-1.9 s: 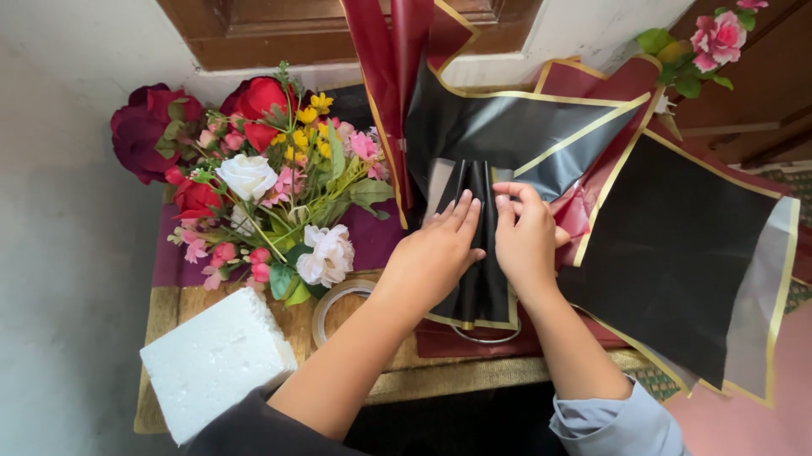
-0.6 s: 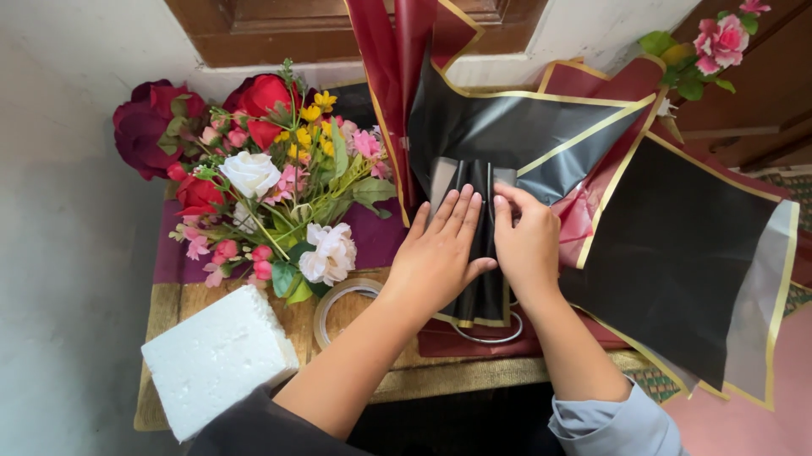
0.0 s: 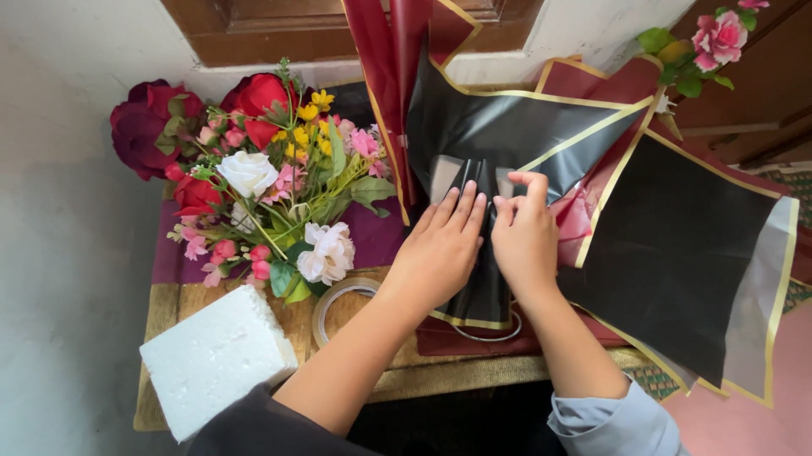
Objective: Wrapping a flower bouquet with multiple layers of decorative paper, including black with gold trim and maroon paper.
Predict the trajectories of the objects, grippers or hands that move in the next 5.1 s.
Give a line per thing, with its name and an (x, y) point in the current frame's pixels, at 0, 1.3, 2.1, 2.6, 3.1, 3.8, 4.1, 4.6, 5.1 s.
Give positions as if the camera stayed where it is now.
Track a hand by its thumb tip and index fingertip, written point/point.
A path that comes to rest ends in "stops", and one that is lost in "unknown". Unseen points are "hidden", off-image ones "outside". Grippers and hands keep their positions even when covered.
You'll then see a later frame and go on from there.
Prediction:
small black gold-trimmed paper sheet: (480, 248) (477, 251) (477, 251) (473, 250) (472, 252) (467, 252) (465, 251) (456, 246) (463, 247)
left hand: (479, 242)/(481, 196) (459, 250)/(477, 200) (470, 248)/(477, 199) (458, 239)/(468, 203) (473, 241)/(467, 203) (469, 239)/(464, 198) (462, 240)/(457, 193) (452, 237)/(441, 193) (454, 238)/(461, 195)
right hand: (502, 199)/(513, 181) (499, 196)/(498, 188) (483, 194)/(480, 189) (481, 206)/(483, 189) (484, 227)/(488, 200) (477, 231)/(482, 195) (476, 231)/(480, 198) (464, 225)/(467, 193) (466, 226)/(470, 198)

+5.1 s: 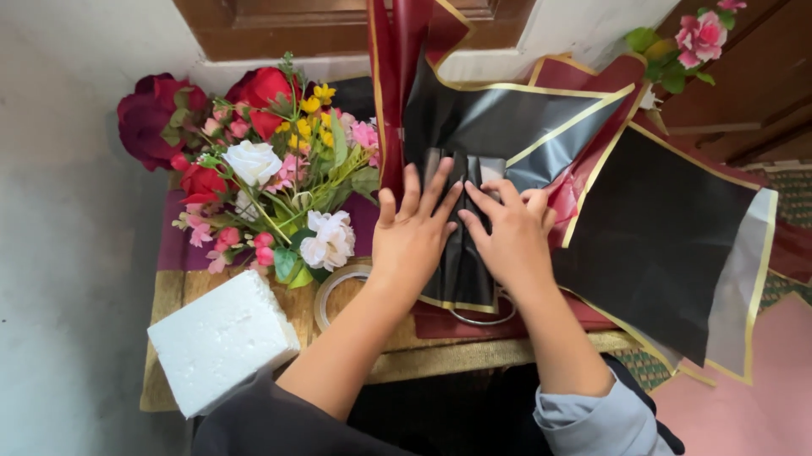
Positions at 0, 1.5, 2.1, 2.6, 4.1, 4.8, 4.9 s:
small black gold-trimmed paper sheet: (459, 236) (462, 232) (482, 234) (490, 227) (667, 226) (687, 229) (685, 231)
left hand: (451, 227)/(457, 185) (458, 222)/(451, 155) (450, 234)/(445, 169) (428, 218)/(435, 134) (573, 222)/(579, 213) (552, 227)/(569, 206) (553, 225)/(564, 211)
right hand: (462, 215)/(466, 188) (472, 225)/(479, 172) (524, 214)/(560, 161) (539, 204)/(593, 142) (711, 234)/(756, 200) (575, 292)/(594, 237) (575, 289)/(591, 235)

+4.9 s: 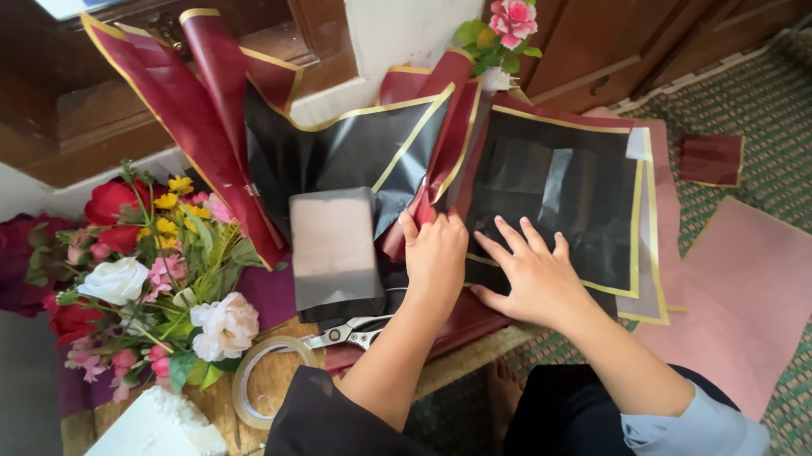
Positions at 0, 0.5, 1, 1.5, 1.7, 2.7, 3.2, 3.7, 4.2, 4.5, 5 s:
small black gold-trimmed paper sheet: (553, 209) (556, 209) (551, 214) (551, 216) (567, 219) (593, 210) (587, 204) (599, 199) (597, 198) (593, 196) (573, 203)
large black gold-trimmed paper sheet: (548, 127) (548, 127) (548, 127) (548, 127) (548, 127) (554, 146) (541, 155) (553, 153) (549, 152) (538, 148) (512, 158)
maroon gold-trimmed paper sheet: hidden hidden hidden hidden hidden (491, 181) (500, 217) (502, 214) (502, 218) (498, 216) (483, 220)
left hand: (446, 237)/(452, 220) (453, 237)/(454, 236) (454, 223)/(458, 192) (459, 222)/(470, 199) (463, 212)/(474, 197) (475, 234)/(484, 216) (469, 239)/(467, 234) (497, 270)/(490, 239) (539, 304)/(518, 240) (532, 285)/(516, 238) (487, 251)/(493, 215)
right hand: (476, 295)/(478, 237) (480, 286)/(479, 242) (475, 281)/(476, 236) (478, 274)/(486, 243) (484, 269)/(489, 225) (546, 211)/(542, 193) (551, 218)/(536, 194) (553, 208)/(542, 186) (553, 208)/(540, 185) (547, 212)/(532, 189) (513, 230)/(500, 210)

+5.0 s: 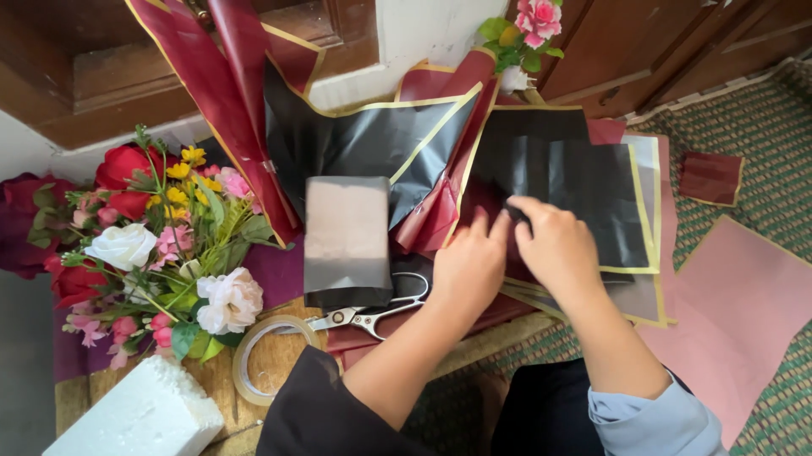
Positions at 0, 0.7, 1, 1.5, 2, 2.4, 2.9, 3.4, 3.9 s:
small black gold-trimmed paper sheet: (584, 203) (562, 211) (571, 219) (583, 209) (615, 210) (621, 216) (563, 217) (382, 246) (377, 262)
large black gold-trimmed paper sheet: (528, 155) (524, 173) (515, 176) (469, 231) stops
maroon gold-trimmed paper sheet: (495, 213) (554, 303) stops
left hand: (496, 244)/(504, 209) (529, 274)/(520, 238) (525, 274)/(509, 260) (518, 267)/(516, 240) (528, 298)/(558, 252) (549, 259)/(552, 261) (505, 288)/(510, 274) (341, 281)/(352, 268) (358, 299)/(359, 267)
right hand: (523, 225)/(510, 205) (608, 210)/(616, 180) (615, 218)/(643, 182) (641, 205)/(654, 183) (686, 217)/(702, 196) (689, 223)/(698, 202) (630, 220)/(642, 189) (450, 214)/(450, 175) (423, 225)/(433, 189)

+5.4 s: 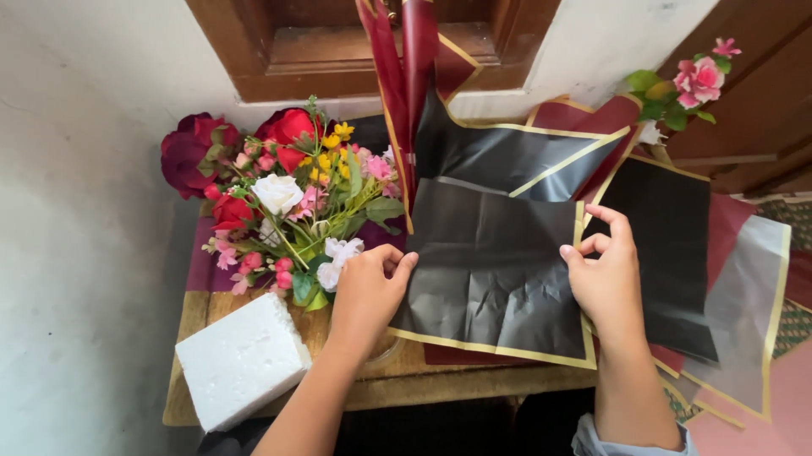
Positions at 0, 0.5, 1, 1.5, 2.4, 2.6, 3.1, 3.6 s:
small black gold-trimmed paper sheet: (495, 272) (464, 322) (470, 313) (461, 301) (455, 293) stops
left hand: (415, 257)/(408, 272) (424, 263)/(409, 264) (419, 251)/(410, 249) (402, 246)/(399, 243) (425, 256)/(423, 265) (431, 258)/(432, 259) (442, 269)/(432, 267) (429, 251)/(426, 241)
right hand: (567, 252)/(590, 210) (485, 263)/(506, 212) (539, 232)/(540, 224) (530, 237)/(540, 214) (505, 256)/(489, 253) (502, 277)/(487, 257) (488, 276)/(484, 267) (494, 260)/(493, 241)

